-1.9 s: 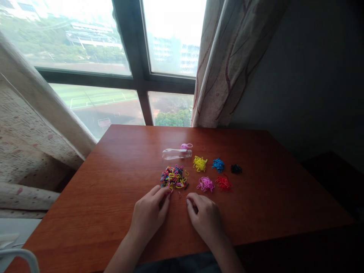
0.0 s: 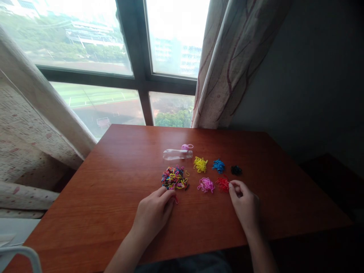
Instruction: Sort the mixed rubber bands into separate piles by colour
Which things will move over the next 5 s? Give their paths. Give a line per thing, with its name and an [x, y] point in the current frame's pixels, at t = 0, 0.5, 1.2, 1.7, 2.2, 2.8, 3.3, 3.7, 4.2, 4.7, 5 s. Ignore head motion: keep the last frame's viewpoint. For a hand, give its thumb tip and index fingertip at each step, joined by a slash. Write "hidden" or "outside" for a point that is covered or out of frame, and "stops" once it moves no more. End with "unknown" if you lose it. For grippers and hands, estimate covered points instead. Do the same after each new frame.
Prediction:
pink rubber band: [175, 199] [175, 199] [175, 199] [177, 196] [195, 189] [203, 179] [205, 180] hidden hidden hidden hidden
red rubber band: hidden hidden hidden hidden hidden hidden hidden [177, 193] [177, 193] [179, 202] [213, 193]
left hand: [172, 199]/[175, 197] [171, 197]/[173, 195] [173, 197]/[174, 195] [173, 199]/[175, 201] [189, 191]/[191, 193] [200, 184]/[200, 184] [200, 184]/[200, 186] [171, 201]/[175, 201] [169, 203]/[173, 201] stops
right hand: [231, 184]/[231, 185] [214, 195]/[211, 192] [202, 204]/[197, 203] [202, 204]/[196, 204] [202, 204]/[196, 204] [203, 204]/[197, 204] [203, 204]/[196, 202] [198, 202]/[193, 201] [182, 196]/[178, 193] [186, 202]/[183, 205] [217, 196]/[216, 197]

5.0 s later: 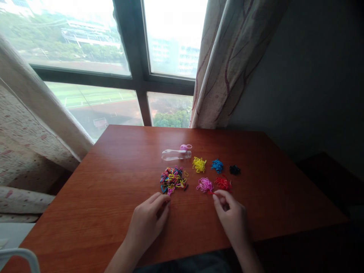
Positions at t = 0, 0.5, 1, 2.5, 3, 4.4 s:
red rubber band: [212, 193] [228, 186] hidden hidden hidden hidden
black rubber band: hidden hidden hidden [220, 182] [238, 173] hidden
right hand: [216, 196]/[215, 197] [231, 186]/[231, 187] [202, 197]/[199, 199] [223, 184]/[222, 185] [241, 173]/[241, 174] [191, 200]/[188, 204]

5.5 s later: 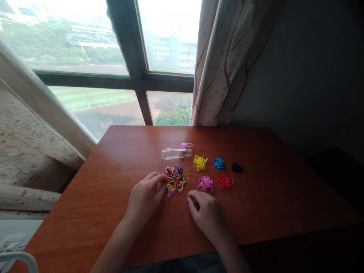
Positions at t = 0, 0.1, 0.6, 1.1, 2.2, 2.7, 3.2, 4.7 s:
yellow rubber band: [169, 179] [169, 179] [192, 160] [198, 160] hidden hidden hidden hidden
left hand: [165, 183]/[168, 183] [166, 183]/[168, 183] [190, 161]/[191, 163] [197, 163]/[198, 161] [164, 187]/[164, 186] [167, 183]/[169, 180] [168, 183]/[170, 182] [166, 186]/[167, 186]
right hand: [192, 199]/[189, 203] [192, 199]/[189, 203] [192, 199]/[188, 201] [192, 198]/[187, 200] [192, 198]/[188, 201] [192, 199]/[188, 202] [192, 198]/[188, 201] [205, 198]/[202, 201]

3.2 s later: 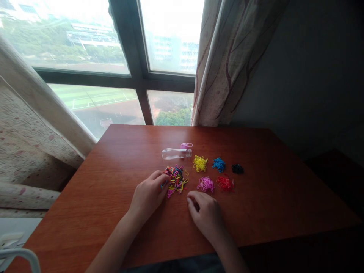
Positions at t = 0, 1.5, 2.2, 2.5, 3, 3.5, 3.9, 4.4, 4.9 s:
red rubber band: hidden [199, 196] [228, 186] hidden hidden hidden hidden hidden hidden
yellow rubber band: hidden hidden hidden hidden [172, 185] [184, 172] [200, 158] hidden hidden
left hand: [168, 183]/[170, 183] [165, 186]/[167, 186] [165, 186]/[168, 187] [168, 187]/[170, 187] [169, 187]/[171, 187] [182, 173]/[182, 173] [199, 159]/[198, 158] [172, 173]/[173, 172] [161, 192]/[164, 191]
right hand: [192, 199]/[187, 201] [205, 198]/[201, 202] [229, 189]/[228, 188] [205, 198]/[201, 196] [202, 200]/[197, 198] [201, 200]/[196, 199] [202, 200]/[196, 196] [200, 200]/[194, 198] [191, 205]/[189, 203]

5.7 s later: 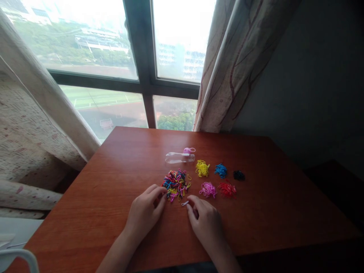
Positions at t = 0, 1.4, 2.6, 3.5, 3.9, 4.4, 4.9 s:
pale pink rubber band: [185, 203] [186, 203] [212, 200] stops
black rubber band: hidden hidden [180, 199] [183, 198] [185, 198] [242, 177] [241, 176]
right hand: [192, 206]/[188, 199] [193, 206]/[189, 208] [184, 203]/[181, 199] [187, 200]/[184, 203] [188, 202]/[184, 204] [244, 179]/[244, 179] [243, 175]/[243, 176]

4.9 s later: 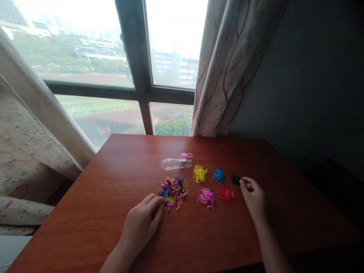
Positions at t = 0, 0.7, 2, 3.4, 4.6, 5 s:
black rubber band: hidden hidden hidden [178, 215] [241, 181] [236, 182]
left hand: [162, 206]/[165, 207] [159, 203]/[162, 203] [161, 205]/[163, 207] [171, 216]/[177, 217] [166, 213]/[173, 212] [167, 213]/[173, 212]
right hand: [241, 180]/[242, 180] [202, 208]/[198, 208] [195, 211]/[190, 212] [187, 216]/[184, 209] [243, 183]/[242, 183] [236, 188]/[236, 186]

